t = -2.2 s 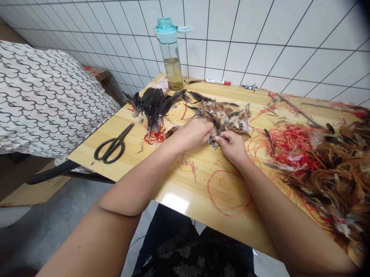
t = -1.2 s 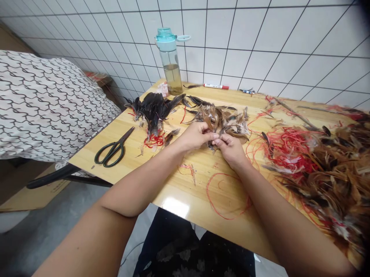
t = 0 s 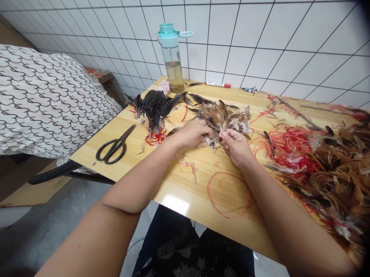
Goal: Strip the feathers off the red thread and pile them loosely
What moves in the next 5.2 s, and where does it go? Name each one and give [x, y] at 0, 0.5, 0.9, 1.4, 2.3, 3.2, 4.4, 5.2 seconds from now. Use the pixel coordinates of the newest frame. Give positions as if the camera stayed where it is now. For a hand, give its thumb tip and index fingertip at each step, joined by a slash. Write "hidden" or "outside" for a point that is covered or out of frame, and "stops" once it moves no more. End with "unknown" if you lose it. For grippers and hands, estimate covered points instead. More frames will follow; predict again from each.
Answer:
left hand: [203, 137]/[211, 139] [208, 132]/[209, 134] [210, 132]/[212, 134] [211, 132]/[212, 134] [210, 132]/[209, 134] [206, 134]/[209, 135] [208, 133]/[209, 135] [210, 134]/[210, 137]
right hand: [220, 131]/[220, 137] [219, 132]/[219, 139] [222, 135]/[219, 139] [219, 135]/[217, 139] [222, 134]/[221, 138] [222, 135]/[222, 140] [220, 136]/[221, 140] [217, 138]/[217, 140]

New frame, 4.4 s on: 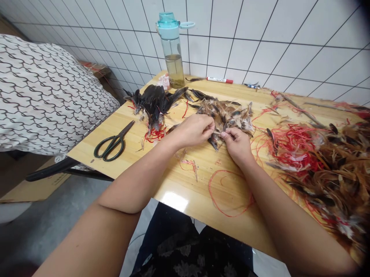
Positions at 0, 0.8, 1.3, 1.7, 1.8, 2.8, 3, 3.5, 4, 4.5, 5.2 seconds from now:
left hand: [209, 130]/[211, 132] [211, 131]/[212, 134] [211, 135]/[215, 137] [212, 136]/[215, 137] [211, 131]/[214, 131] [210, 132]/[213, 135] [210, 132]/[213, 135] [213, 133]/[212, 136] [201, 113]/[205, 111] [211, 132]/[215, 127] [214, 129]/[213, 131]

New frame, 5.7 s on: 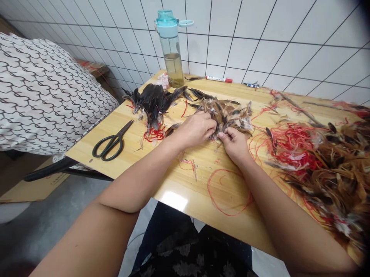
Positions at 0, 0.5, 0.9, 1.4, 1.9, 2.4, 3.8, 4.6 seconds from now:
left hand: [213, 129]/[211, 133] [216, 131]/[211, 135] [214, 131]/[210, 135] [209, 120]/[212, 118] [212, 128]/[213, 131] [212, 125]/[212, 128] [209, 112]/[208, 114] [222, 132]/[215, 132]

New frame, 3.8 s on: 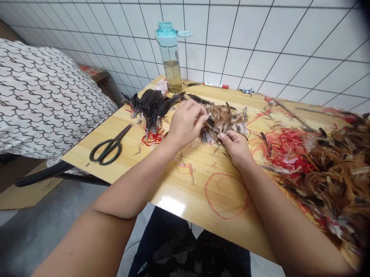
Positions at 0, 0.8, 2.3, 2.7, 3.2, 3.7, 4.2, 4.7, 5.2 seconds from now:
left hand: [206, 117]/[206, 119] [219, 136]/[213, 136] [186, 125]/[185, 127] [203, 134]/[205, 137] [204, 132]/[205, 135] [207, 127]/[209, 129] [167, 118]/[169, 119] [165, 124]/[168, 124] [162, 112]/[167, 111]
right hand: [218, 133]/[223, 141] [214, 139]/[216, 144] [219, 136]/[215, 142] [219, 136]/[217, 142] [216, 138]/[215, 144] [217, 137]/[215, 142] [222, 132]/[220, 139] stops

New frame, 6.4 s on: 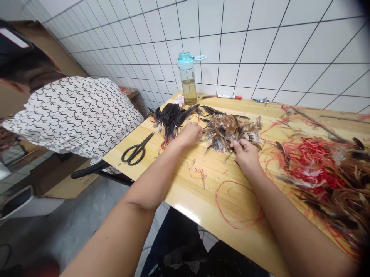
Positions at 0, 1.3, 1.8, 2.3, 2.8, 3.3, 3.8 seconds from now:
left hand: [198, 134]/[199, 137] [222, 139]/[223, 142] [223, 140]/[222, 142] [225, 137]/[224, 137] [213, 146]/[212, 145] [218, 142]/[220, 144] [222, 143]/[220, 145]
right hand: [233, 141]/[232, 148] [233, 142]/[229, 148] [228, 144]/[231, 151] [228, 144]/[229, 150] [234, 140]/[232, 144] [230, 143]/[232, 150] [225, 146]/[230, 153]

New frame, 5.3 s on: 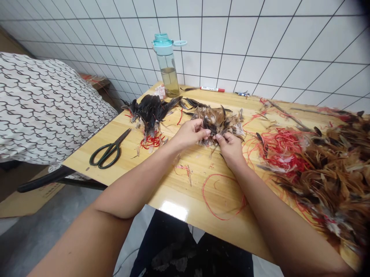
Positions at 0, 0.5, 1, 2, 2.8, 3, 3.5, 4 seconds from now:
left hand: [209, 132]/[206, 132] [212, 135]/[208, 134] [203, 132]/[201, 133] [193, 126]/[193, 126] [212, 132]/[205, 131] [213, 132]/[207, 131] stops

